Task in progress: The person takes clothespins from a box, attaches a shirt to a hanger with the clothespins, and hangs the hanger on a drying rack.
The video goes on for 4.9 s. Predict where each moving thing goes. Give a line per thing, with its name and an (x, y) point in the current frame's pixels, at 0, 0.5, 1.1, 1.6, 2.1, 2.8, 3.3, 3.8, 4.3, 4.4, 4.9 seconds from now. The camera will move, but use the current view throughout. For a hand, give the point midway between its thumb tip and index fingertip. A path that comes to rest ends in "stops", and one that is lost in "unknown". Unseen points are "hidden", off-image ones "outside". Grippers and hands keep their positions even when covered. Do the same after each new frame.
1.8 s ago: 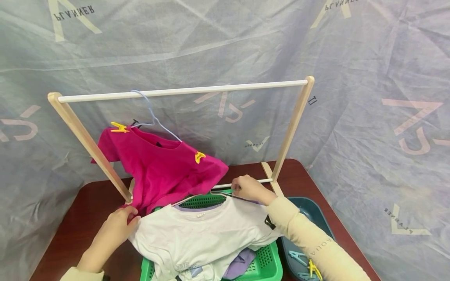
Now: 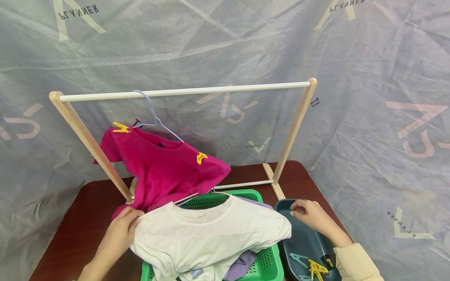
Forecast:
white printed T-shirt: (207, 237) (208, 237) (210, 238) (210, 240) (206, 248) (203, 248) (204, 246) (204, 244) stops
pink wire hanger: (213, 192) (215, 189) (222, 189) (222, 192) (219, 205) (216, 207) (215, 201) (215, 198) (216, 194) stops
light blue clothespin: (300, 259) (300, 259) (300, 259) (300, 259) (300, 259) (297, 258) (298, 256) (300, 245) (300, 228) (301, 223) (301, 208)
left hand: (141, 218) (140, 217) (138, 215) (134, 220) (129, 229) (129, 235) (129, 232) (129, 229) (125, 225) stops
right hand: (292, 213) (290, 207) (295, 211) (300, 229) (301, 246) (297, 259) (299, 258) (300, 247) (299, 228) (300, 224) (300, 210)

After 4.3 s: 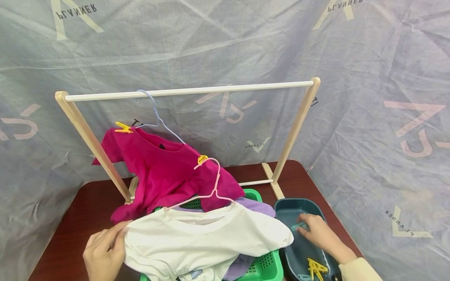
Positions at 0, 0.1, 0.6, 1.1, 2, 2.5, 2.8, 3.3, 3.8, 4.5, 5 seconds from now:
light blue clothespin: (299, 227) (300, 222) (300, 208) (293, 197) (243, 185) (203, 186) (182, 191) (159, 201) (151, 210) stops
right hand: (298, 228) (299, 223) (299, 209) (292, 197) (240, 188) (202, 187) (181, 194) (159, 203) (152, 209) (150, 213) (148, 214)

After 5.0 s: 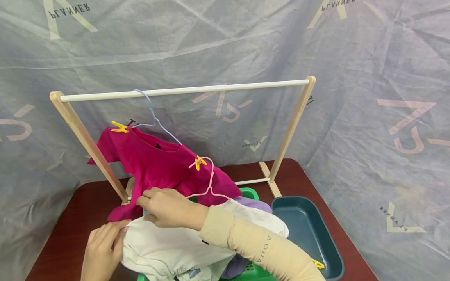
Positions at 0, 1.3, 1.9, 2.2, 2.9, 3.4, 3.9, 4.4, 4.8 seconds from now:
right hand: (144, 213) (225, 177) (270, 184) (283, 197) (300, 235) (307, 258) (310, 266) (313, 263) (315, 259)

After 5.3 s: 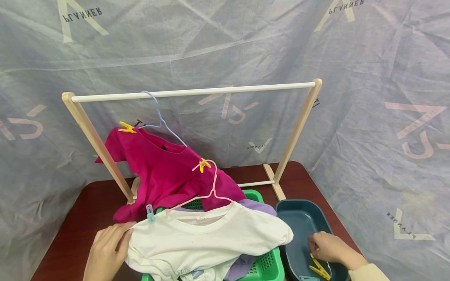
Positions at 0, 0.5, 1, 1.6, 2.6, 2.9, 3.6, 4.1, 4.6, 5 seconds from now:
yellow clothespin: (314, 256) (313, 234) (300, 219) (285, 202) (262, 204) (259, 207) stops
right hand: (316, 254) (309, 238) (298, 222) (285, 203) (263, 206) (260, 210) (258, 210) (257, 212) (263, 214) (269, 223)

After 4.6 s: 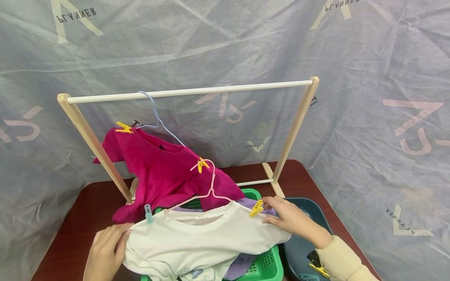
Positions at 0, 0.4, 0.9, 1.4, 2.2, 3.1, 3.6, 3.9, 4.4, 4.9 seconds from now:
white printed T-shirt: (202, 242) (203, 242) (203, 243) (209, 237) (222, 220) (245, 197) (249, 189) (250, 188) (278, 178) (268, 181)
pink wire hanger: (212, 194) (212, 194) (213, 194) (217, 185) (229, 154) (261, 109) (260, 92) (260, 92) (298, 77) (277, 89)
light blue clothespin: (148, 213) (148, 213) (148, 213) (150, 206) (156, 182) (179, 142) (187, 125) (190, 124) (216, 110) (207, 119)
yellow clothespin: (257, 208) (258, 210) (258, 210) (267, 200) (292, 166) (336, 123) (331, 108) (330, 107) (378, 95) (348, 104)
left hand: (130, 231) (130, 230) (130, 230) (133, 221) (141, 198) (165, 160) (173, 143) (177, 141) (201, 128) (194, 135)
right hand: (262, 213) (268, 222) (269, 222) (276, 212) unknown

